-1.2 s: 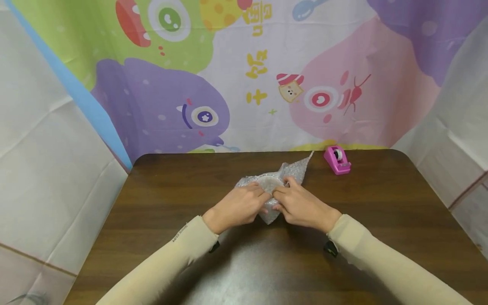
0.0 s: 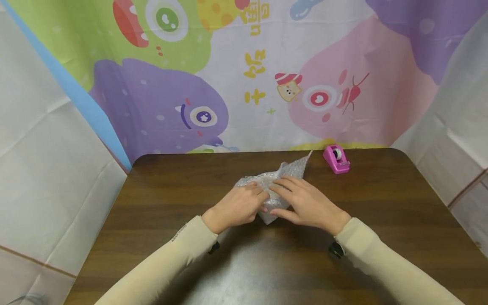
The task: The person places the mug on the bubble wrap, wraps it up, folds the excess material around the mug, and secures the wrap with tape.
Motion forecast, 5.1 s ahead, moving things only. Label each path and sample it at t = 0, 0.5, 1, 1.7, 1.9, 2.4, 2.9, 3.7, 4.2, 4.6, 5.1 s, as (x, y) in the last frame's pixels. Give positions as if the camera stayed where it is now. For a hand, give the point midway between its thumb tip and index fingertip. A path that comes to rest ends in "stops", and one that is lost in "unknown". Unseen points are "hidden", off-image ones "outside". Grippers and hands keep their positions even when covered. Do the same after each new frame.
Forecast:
right hand: (266, 197) (274, 179) (279, 164) (291, 145) (291, 144) (294, 145) (300, 156) (305, 157) (303, 155) (298, 152) (289, 148)

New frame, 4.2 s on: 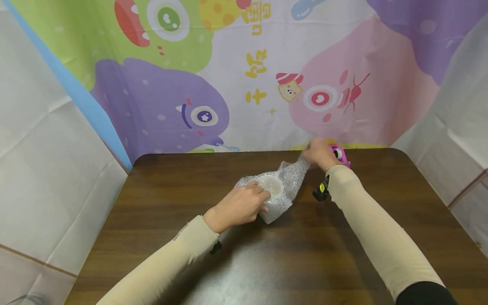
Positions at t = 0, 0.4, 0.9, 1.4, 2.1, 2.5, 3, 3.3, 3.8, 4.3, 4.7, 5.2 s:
right hand: (303, 155) (299, 152) (290, 148) (286, 150) (284, 152) (282, 153) (280, 154) (280, 155) (278, 158) (276, 160) (272, 163) (270, 167)

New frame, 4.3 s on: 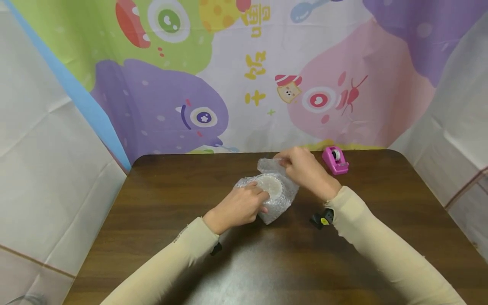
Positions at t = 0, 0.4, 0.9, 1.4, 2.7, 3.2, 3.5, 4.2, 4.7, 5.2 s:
right hand: (275, 161) (271, 164) (269, 168) (264, 174) stops

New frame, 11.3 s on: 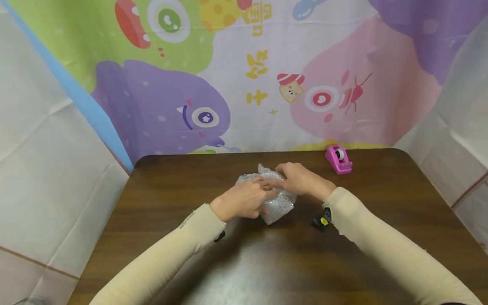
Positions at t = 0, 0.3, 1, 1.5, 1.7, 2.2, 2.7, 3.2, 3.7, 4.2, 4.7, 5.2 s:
right hand: (269, 178) (276, 176) (307, 178) (311, 174) (316, 170) (330, 162) (332, 157) (336, 164) stops

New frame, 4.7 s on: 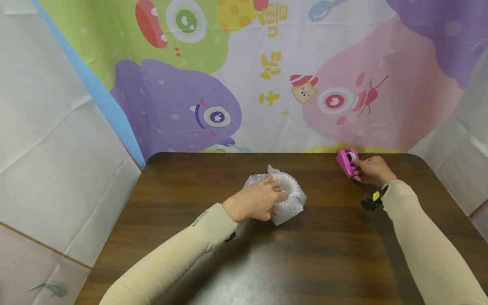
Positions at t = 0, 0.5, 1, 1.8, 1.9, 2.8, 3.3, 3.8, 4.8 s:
right hand: (345, 164) (344, 165) (345, 163) (347, 161) (347, 162) (351, 170) (350, 178) (356, 177) (348, 166)

